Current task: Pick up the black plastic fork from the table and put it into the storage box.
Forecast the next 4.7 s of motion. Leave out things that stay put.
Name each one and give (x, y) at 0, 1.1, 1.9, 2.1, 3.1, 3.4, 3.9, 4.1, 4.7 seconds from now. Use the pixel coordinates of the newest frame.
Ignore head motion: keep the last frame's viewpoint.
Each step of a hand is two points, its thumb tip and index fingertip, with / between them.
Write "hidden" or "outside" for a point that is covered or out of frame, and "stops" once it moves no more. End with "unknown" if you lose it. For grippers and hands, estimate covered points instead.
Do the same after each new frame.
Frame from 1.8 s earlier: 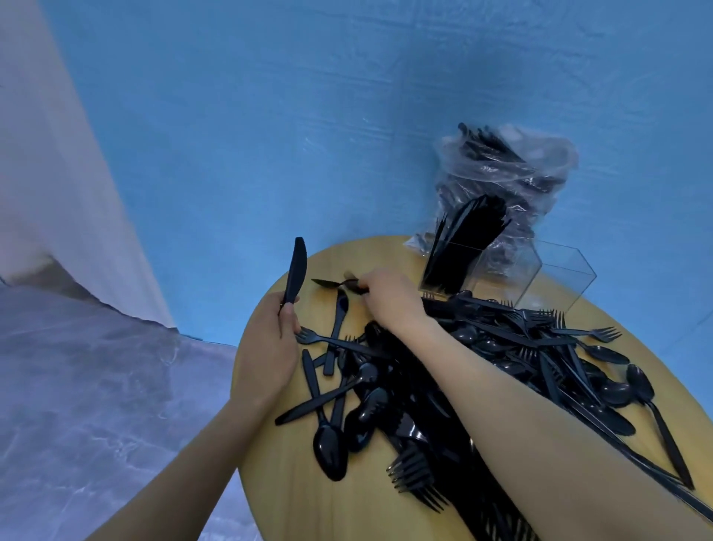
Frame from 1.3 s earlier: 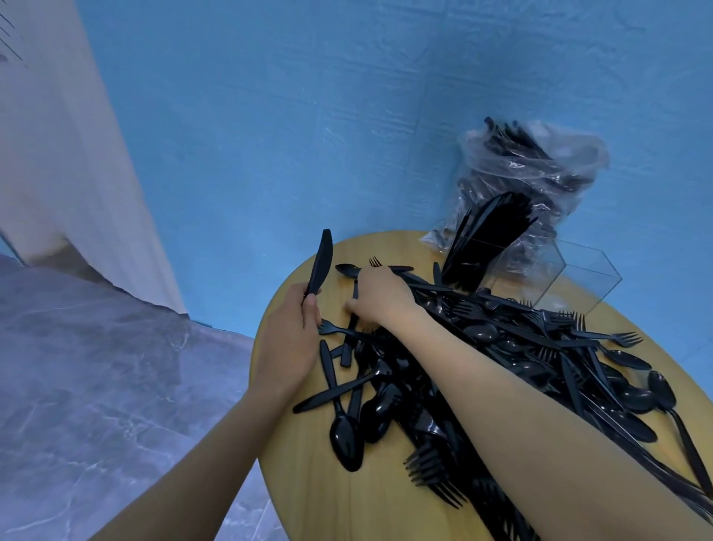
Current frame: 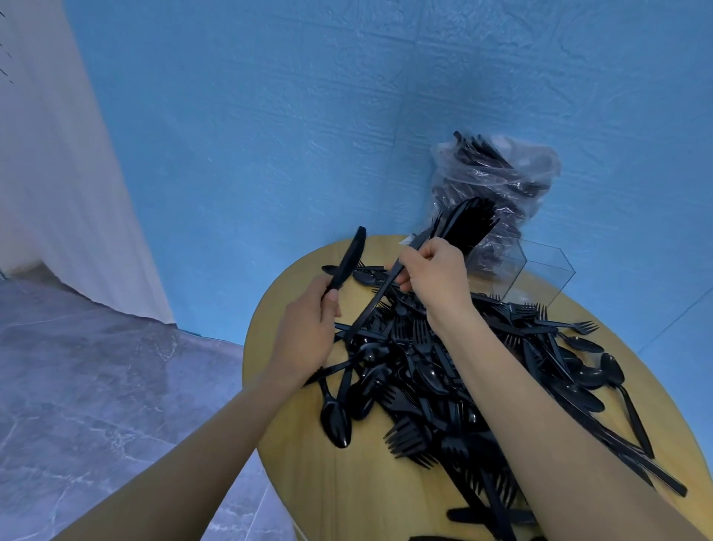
bunch of black plastic knives: (343, 270) (506, 313) (403, 276) (409, 273) (423, 276) (419, 287) (408, 308) (430, 312) (476, 320)
black plastic knife: (387, 286) (518, 310) hidden hidden hidden hidden hidden hidden hidden
left hand: (332, 286)/(344, 288) (496, 336)/(497, 331) (397, 292)/(406, 294) (402, 291)/(410, 296) (415, 294)/(421, 301) (410, 310)/(412, 307) (399, 332)/(401, 345) (419, 337)/(424, 345) (460, 345)/(462, 331)
right hand: (403, 255)/(414, 262) (506, 290)/(519, 268) (439, 315)/(435, 293) (433, 324)/(423, 301) (488, 324)/(480, 308) (446, 378)/(443, 339) (435, 371)/(421, 337) (513, 368)/(511, 342) (611, 428)/(605, 420)

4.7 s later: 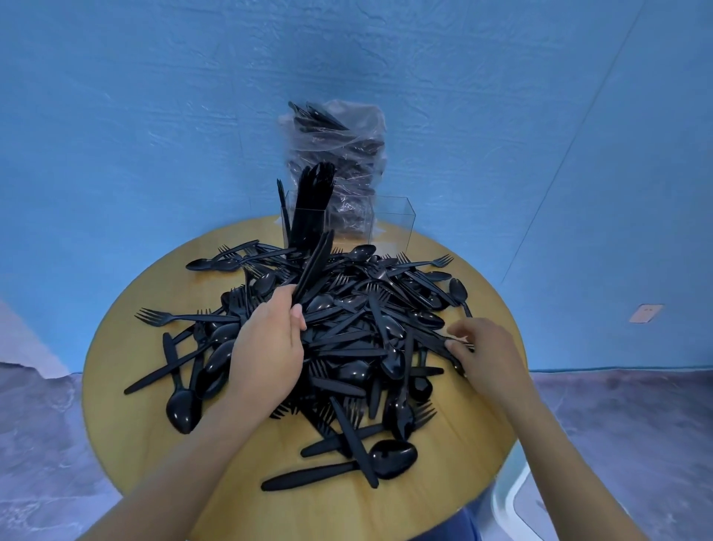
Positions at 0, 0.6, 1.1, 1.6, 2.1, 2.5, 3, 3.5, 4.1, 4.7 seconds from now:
bunch of black plastic knives: (310, 273) (330, 275) (341, 269) (336, 274) (344, 279) (350, 282) (349, 291) (349, 301) stops
black plastic knife: (437, 340) (434, 328) (380, 274) (345, 272) (356, 272) (357, 280) (361, 281) (364, 291) (354, 303) (350, 301)
left hand: (295, 300)/(302, 287) (316, 300)/(321, 288) (334, 292)/(345, 290) (329, 294)/(339, 287) (336, 303)/(352, 314) (348, 307)/(350, 305) (338, 310)/(362, 312) (337, 320)/(366, 306) (354, 336)/(364, 330) (338, 321)/(350, 318)
right hand: (448, 337)/(445, 332) (433, 313)/(433, 321) (381, 300)/(383, 290) (345, 297)/(344, 311) (351, 281)/(353, 285) (345, 271)/(370, 229) (364, 252)/(364, 240) (371, 256)/(376, 263) (359, 273)/(354, 268) (356, 263)/(348, 247)

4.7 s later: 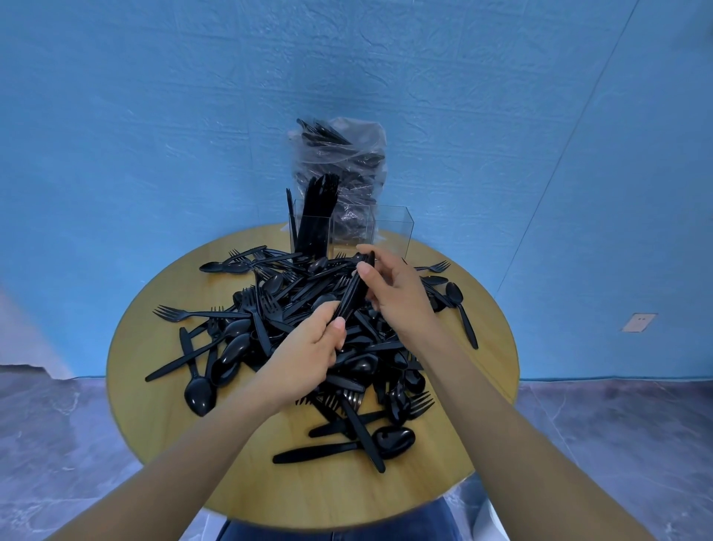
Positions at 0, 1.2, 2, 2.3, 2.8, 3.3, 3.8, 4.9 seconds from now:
bunch of black plastic knives: (351, 297) (263, 303) (245, 301) (251, 301) (248, 299) (251, 300) (255, 301) (265, 302)
black plastic fork: hidden hidden hidden hidden hidden (321, 290) (352, 262) hidden
left hand: (342, 314)/(353, 313) (256, 334)/(258, 321) (245, 331)/(253, 320) (248, 330)/(253, 324) (246, 330)/(251, 321) (249, 329)/(253, 317) (253, 329)/(259, 319) (259, 333)/(265, 326)
right hand: (359, 263)/(352, 248) (403, 335)/(398, 319) (323, 300)/(321, 282) (334, 272)/(338, 246) (316, 348)/(312, 298) (316, 290)/(314, 283) (341, 266)/(355, 257) (345, 300)/(357, 300)

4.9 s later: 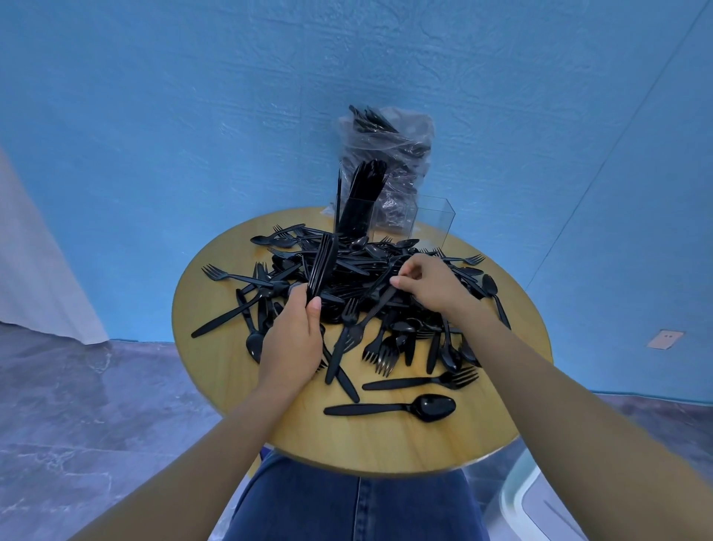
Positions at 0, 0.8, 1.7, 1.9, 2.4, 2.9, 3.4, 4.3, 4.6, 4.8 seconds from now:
bunch of black plastic knives: (320, 271) (324, 271) (322, 272) (325, 271) (394, 260) (413, 274) (420, 261) (396, 230) (411, 218) (416, 204)
left hand: (314, 298)/(316, 293) (317, 297)/(316, 298) (316, 297)/(316, 300) (319, 297)/(317, 298) (387, 282)/(386, 278) (408, 294)/(405, 282) (414, 277)/(411, 269) (395, 241)/(392, 235) (407, 227)/(408, 218) (412, 214)/(415, 229)
right hand: (390, 278)/(400, 280) (393, 295)/(394, 298) (450, 246)/(454, 245) (454, 260)/(455, 259) (478, 308)/(476, 297) (452, 338)/(444, 326) (470, 317)/(469, 314) (434, 279)/(431, 277) (434, 226)/(430, 230) (422, 194)/(416, 197)

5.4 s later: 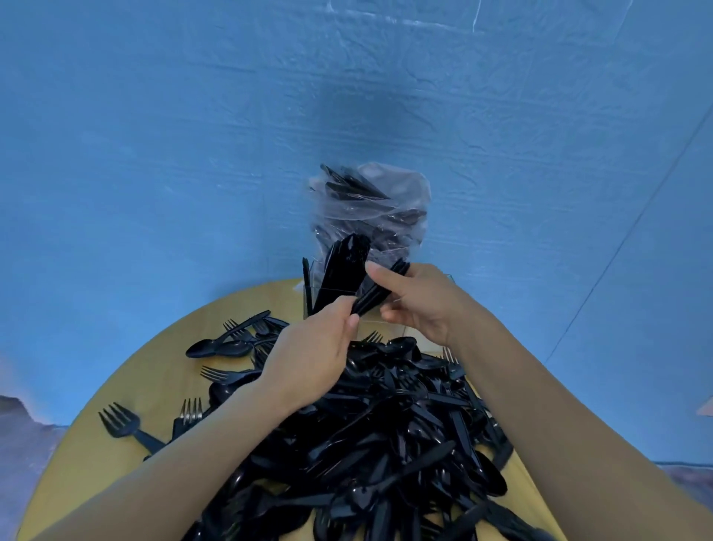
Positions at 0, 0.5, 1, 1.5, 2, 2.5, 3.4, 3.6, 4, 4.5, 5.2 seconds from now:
bunch of black plastic knives: (373, 293) (314, 249) (330, 253) (324, 274) (332, 285) stops
black plastic fork: hidden hidden hidden hidden outside outside outside outside outside (309, 472) (339, 493)
left hand: (357, 311)/(359, 305) (258, 256)/(257, 242) (306, 302)/(318, 275) (305, 307)/(318, 275) (310, 392)/(318, 355) outside outside outside outside/(279, 508) (254, 450)/(264, 429) (311, 492)/(301, 465)
right hand: (362, 267)/(363, 281) (351, 214)/(351, 217) (341, 224)/(349, 208) (315, 234)/(333, 250) (377, 338)/(371, 330) outside outside outside (481, 533)/outside (437, 434)/(427, 453) (485, 438)/(483, 442)

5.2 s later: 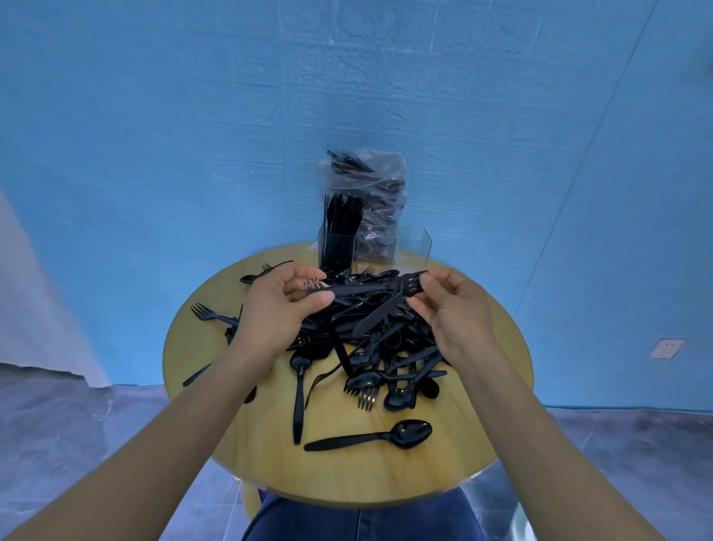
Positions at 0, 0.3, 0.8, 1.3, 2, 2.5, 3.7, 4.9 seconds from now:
black plastic fork: (384, 307) (391, 316) (361, 340) (369, 348) (386, 336) (370, 294) (199, 344) (206, 332)
black plastic fork: (345, 290) (330, 299) (321, 317) (335, 346) (348, 341) (353, 327) (198, 344) (206, 333)
black plastic fork: (223, 318) (223, 318) (223, 318) (223, 318) (223, 318) (223, 318) (223, 318) (255, 291)
left hand: (332, 292)/(327, 276) (321, 275)/(309, 265) (329, 253)/(343, 241) (366, 283)/(382, 281) (371, 311)/(377, 329) (371, 303)/(370, 271) (201, 317)/(222, 316) (204, 311)/(223, 310)
right hand: (422, 277)/(418, 274) (437, 274)/(435, 272) (375, 266)/(369, 264) (371, 284)/(360, 278) (392, 278)/(389, 273) (397, 277)/(395, 276) (259, 296)/(258, 291) (259, 295)/(262, 292)

